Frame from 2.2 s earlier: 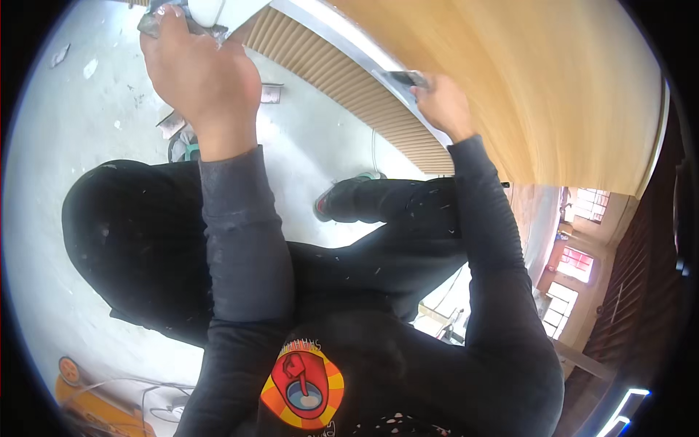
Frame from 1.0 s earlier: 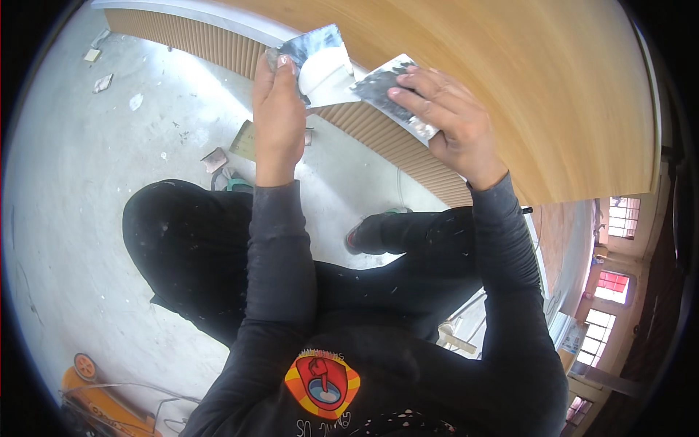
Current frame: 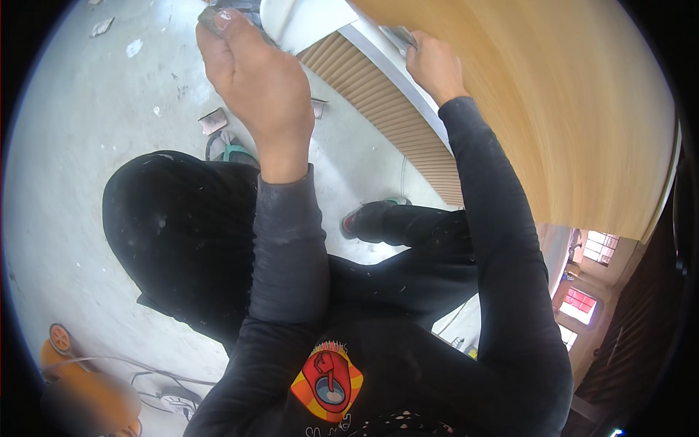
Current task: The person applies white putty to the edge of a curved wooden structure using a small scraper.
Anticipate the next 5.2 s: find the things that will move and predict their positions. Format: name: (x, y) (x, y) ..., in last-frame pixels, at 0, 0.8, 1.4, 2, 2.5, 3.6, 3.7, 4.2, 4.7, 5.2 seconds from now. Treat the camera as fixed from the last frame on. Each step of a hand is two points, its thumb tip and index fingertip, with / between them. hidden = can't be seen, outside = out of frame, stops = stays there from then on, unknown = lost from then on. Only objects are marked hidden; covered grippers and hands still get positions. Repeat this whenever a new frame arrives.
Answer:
wide metal scraper with white putty: (297, 17) (287, 22) hidden hidden hidden hidden hidden hidden hidden (281, 34)
small dark metal scraper: (398, 38) (373, 33) (364, 10) (388, 14) (396, 44) (415, 62) (414, 63) (412, 60) (433, 83) (428, 82)
right hand: (413, 48)/(412, 43) (391, 50)/(389, 41) (375, 21)/(377, 16) (405, 17)/(403, 17) (411, 53)/(411, 52) (428, 74)/(428, 69) (429, 74)/(426, 72) (420, 71)/(417, 67) (448, 94)/(444, 89) (440, 98)/(437, 94)

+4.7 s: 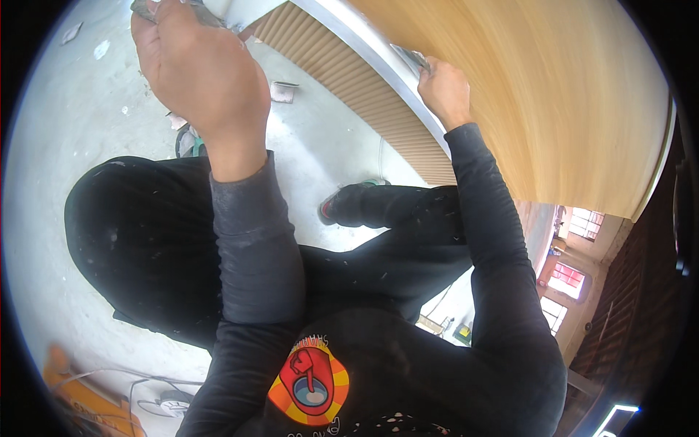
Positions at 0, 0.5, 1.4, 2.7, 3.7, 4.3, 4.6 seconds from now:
wide metal scraper with white putty: hidden (239, 14) (353, 67) (371, 109) (364, 95) (373, 95) (383, 69)
small dark metal scraper: (410, 59) (405, 59) (439, 95) (422, 104) (413, 129) (414, 126) (420, 116)
right hand: (427, 70)/(422, 65) (418, 74)/(415, 71) (431, 115)/(433, 95) (446, 139)/(436, 117) (430, 156)/(416, 147) (426, 155)/(416, 147) (435, 158)/(430, 145)

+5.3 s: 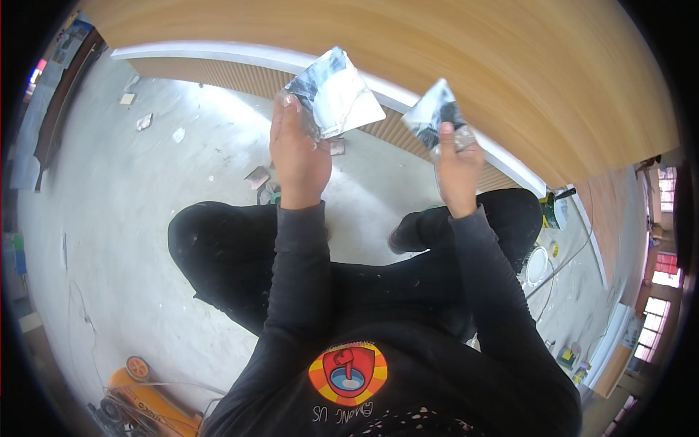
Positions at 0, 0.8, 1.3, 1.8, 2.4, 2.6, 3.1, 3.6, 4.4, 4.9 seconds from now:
wide metal scraper with white putty: (333, 95) (339, 90) (336, 92) (371, 113) (346, 106) (339, 103) (316, 112) (267, 112) (291, 169) (173, 116)
small dark metal scraper: (437, 117) (391, 134) (395, 128) (430, 71) (383, 106) (389, 124) (370, 120) (357, 142) (317, 159) (204, 104)
left hand: (288, 97)/(306, 83) (302, 103)/(311, 93) (299, 107)/(311, 98) (327, 108)/(337, 97) (307, 105)/(321, 90) (285, 104)/(300, 83) (290, 113)/(299, 101) (233, 122)/(248, 103) (287, 170)/(299, 148) (177, 135)/(180, 117)
right hand: (437, 136)/(430, 117) (412, 128)/(406, 119) (417, 123)/(412, 115) (453, 79)/(442, 75) (388, 143)/(385, 119) (399, 149)/(393, 123) (376, 140)/(377, 115) (370, 142)/(353, 138) (440, 190)/(409, 156) (419, 282)/(413, 279)

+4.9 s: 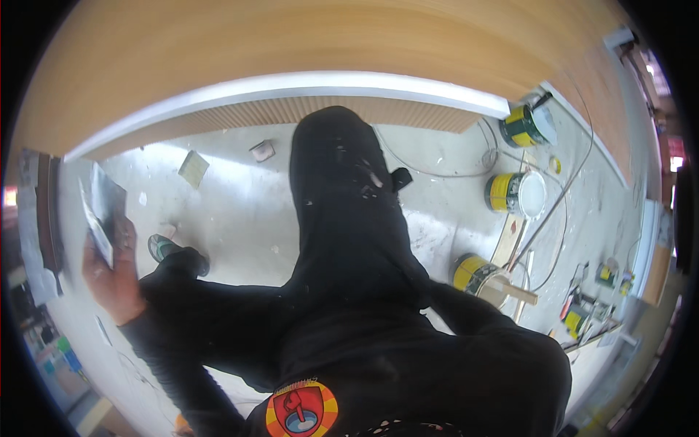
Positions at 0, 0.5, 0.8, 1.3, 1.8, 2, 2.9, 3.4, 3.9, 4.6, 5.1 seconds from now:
wide metal scraper with white putty: (94, 222) (111, 222) (108, 204) (121, 164) (123, 173) (106, 186) (113, 145) (114, 146) (91, 126) (78, 139) (69, 150)
small dark metal scraper: (109, 200) (121, 192) (120, 176) (128, 128) (135, 161) (116, 175) (145, 144) (118, 137) (126, 165) (157, 97) (156, 98)
green and yellow paint can: hidden (329, 284) (298, 283) (238, 278) hidden hidden hidden hidden hidden hidden hidden
left hand: (100, 235)/(101, 217) (90, 223)/(101, 210) (89, 201)/(101, 191) (102, 153)/(114, 144) (105, 168)/(119, 156) (93, 185)/(104, 170) (94, 145)/(109, 129) (98, 141)/(111, 131) (77, 134)/(83, 126) (47, 146)/(49, 131) (47, 147)/(50, 131)
right hand: (394, 256)/(390, 254) (352, 188)/(352, 188) (345, 183)/(346, 183) (338, 227)/(340, 224) (349, 277)/(353, 270) (285, 309)/(292, 290) (145, 157)/(149, 140) (137, 152)/(111, 140) (136, 160)/(125, 155) (160, 95)/(162, 93) (160, 100)/(168, 99)

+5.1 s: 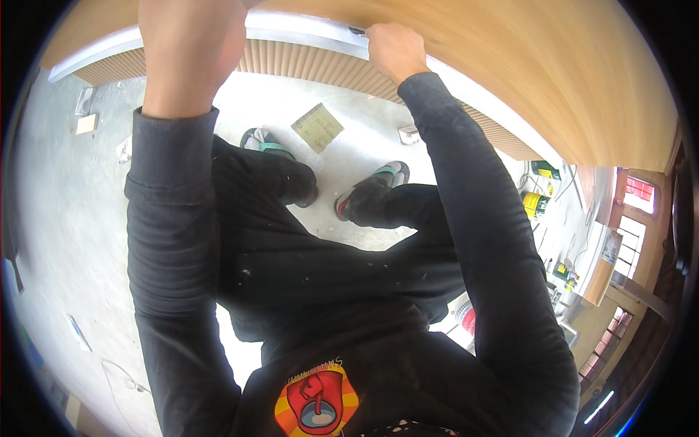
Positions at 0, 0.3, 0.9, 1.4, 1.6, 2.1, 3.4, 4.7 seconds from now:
wide metal scraper with white putty: outside outside (251, 2) (249, 5) (250, 4) hidden (256, 8) (265, 6)
small dark metal scraper: (359, 32) (376, 54) (357, 31) (388, 47) (392, 42) (354, 29) (372, 47) (415, 51)
right hand: (379, 42)/(378, 45) (396, 51)/(386, 45) (379, 43)/(373, 43) (405, 51)/(396, 42) (416, 51)/(405, 43) (377, 40)/(371, 41) (398, 52)/(388, 47) (439, 64)/(429, 54)

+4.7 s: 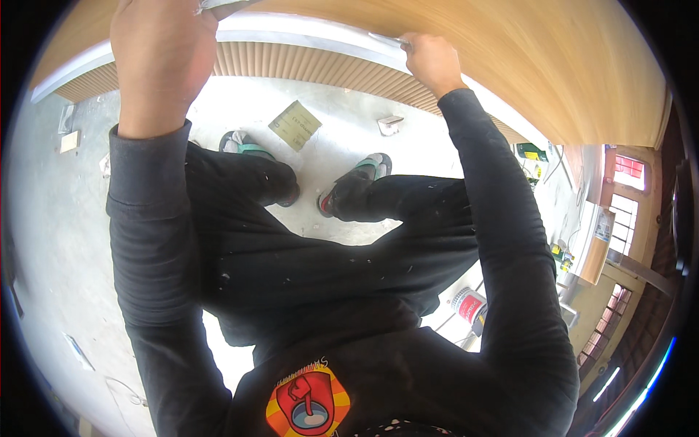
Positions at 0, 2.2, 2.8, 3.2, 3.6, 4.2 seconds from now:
wide metal scraper with white putty: (222, 5) outside outside outside (247, 2) outside
small dark metal scraper: (389, 40) (416, 46) (402, 51) (407, 55) (382, 39) (376, 57)
right hand: (414, 51)/(403, 43) (434, 55)/(429, 50) (425, 64)/(414, 57) (421, 61)/(417, 56) (401, 48)/(395, 45) (399, 57)/(390, 55)

